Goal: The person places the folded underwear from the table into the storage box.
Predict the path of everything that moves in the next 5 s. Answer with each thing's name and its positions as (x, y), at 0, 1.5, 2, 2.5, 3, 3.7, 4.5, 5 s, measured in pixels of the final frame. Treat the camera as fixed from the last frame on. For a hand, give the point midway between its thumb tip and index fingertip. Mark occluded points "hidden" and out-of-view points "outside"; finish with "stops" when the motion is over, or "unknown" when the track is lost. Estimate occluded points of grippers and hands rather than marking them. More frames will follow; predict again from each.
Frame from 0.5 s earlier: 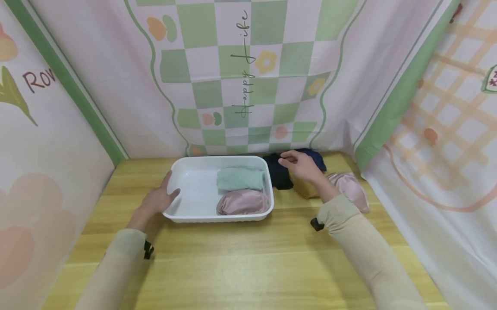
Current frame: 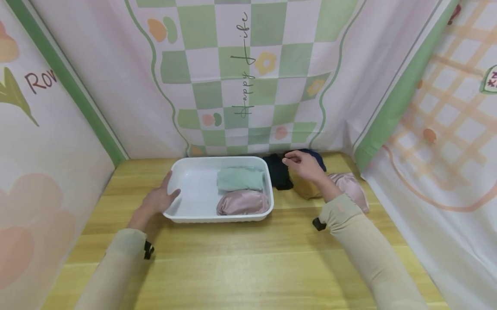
mustard yellow folded underwear: (305, 185) (305, 185) (305, 185) (305, 185) (304, 180) (300, 179) (300, 175) (302, 170)
right hand: (294, 157) (316, 161) (320, 166) (322, 171) (320, 177) (319, 181) (319, 181) (320, 176)

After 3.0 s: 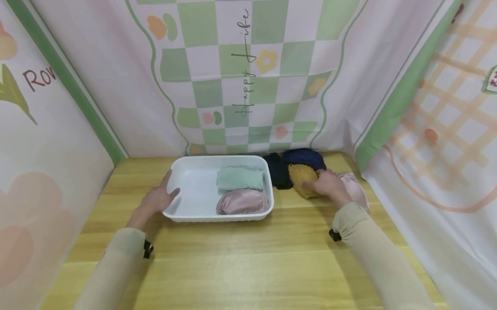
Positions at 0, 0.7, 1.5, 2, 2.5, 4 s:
mustard yellow folded underwear: (305, 180) (304, 179) (304, 175) (307, 170) (306, 169) (300, 163)
right hand: (321, 177) (319, 181) (320, 181) (320, 176) (319, 174) (312, 169)

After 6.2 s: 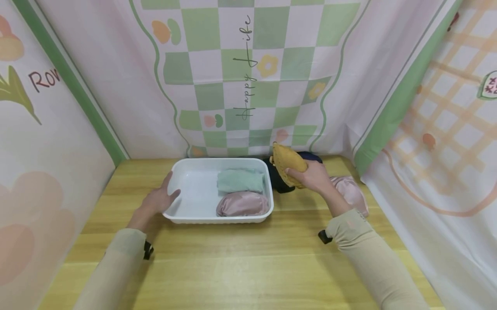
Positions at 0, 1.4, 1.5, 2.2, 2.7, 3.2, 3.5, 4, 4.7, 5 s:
mustard yellow folded underwear: (290, 164) (281, 165) (280, 165) (271, 167) (263, 170) (255, 176) (249, 181) (243, 191) (244, 200) (245, 200)
right hand: (301, 170) (294, 170) (293, 171) (284, 174) (279, 177) (272, 181) (267, 188) (262, 196) (260, 194) (265, 186)

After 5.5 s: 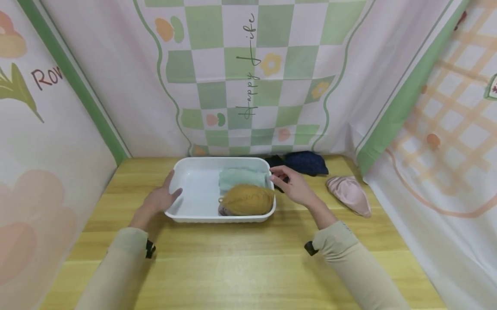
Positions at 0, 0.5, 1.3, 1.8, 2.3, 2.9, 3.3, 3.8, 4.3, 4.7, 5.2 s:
right hand: (280, 174) (292, 174) (297, 168) (298, 166) (298, 165) (296, 165) (295, 165) (294, 167) (293, 168) (291, 171) (290, 174)

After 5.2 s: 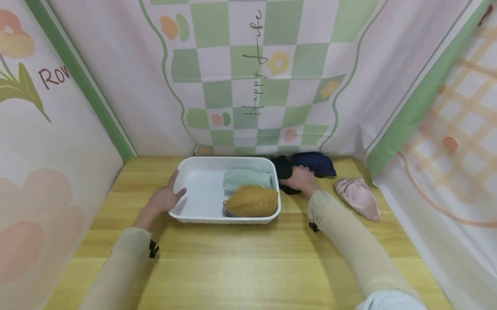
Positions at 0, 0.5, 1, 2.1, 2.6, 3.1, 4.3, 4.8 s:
right hand: (296, 175) (297, 175) (299, 178) (304, 177) (304, 177) (304, 176) (306, 172) (304, 169)

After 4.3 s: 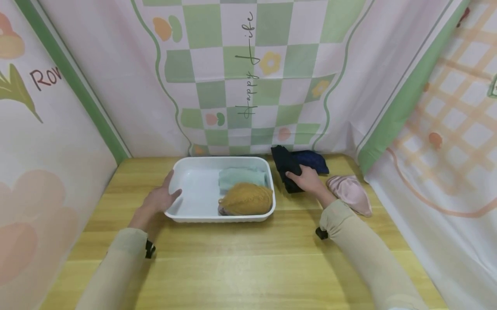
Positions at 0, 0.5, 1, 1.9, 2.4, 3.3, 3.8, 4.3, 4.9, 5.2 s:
black folded underwear: (287, 168) (284, 166) (282, 163) (275, 158) (267, 156) (249, 156) (240, 163) (242, 174) stops
right hand: (300, 170) (297, 167) (296, 167) (289, 162) (282, 163) (267, 162) (260, 164) (260, 171) (262, 165) (268, 162)

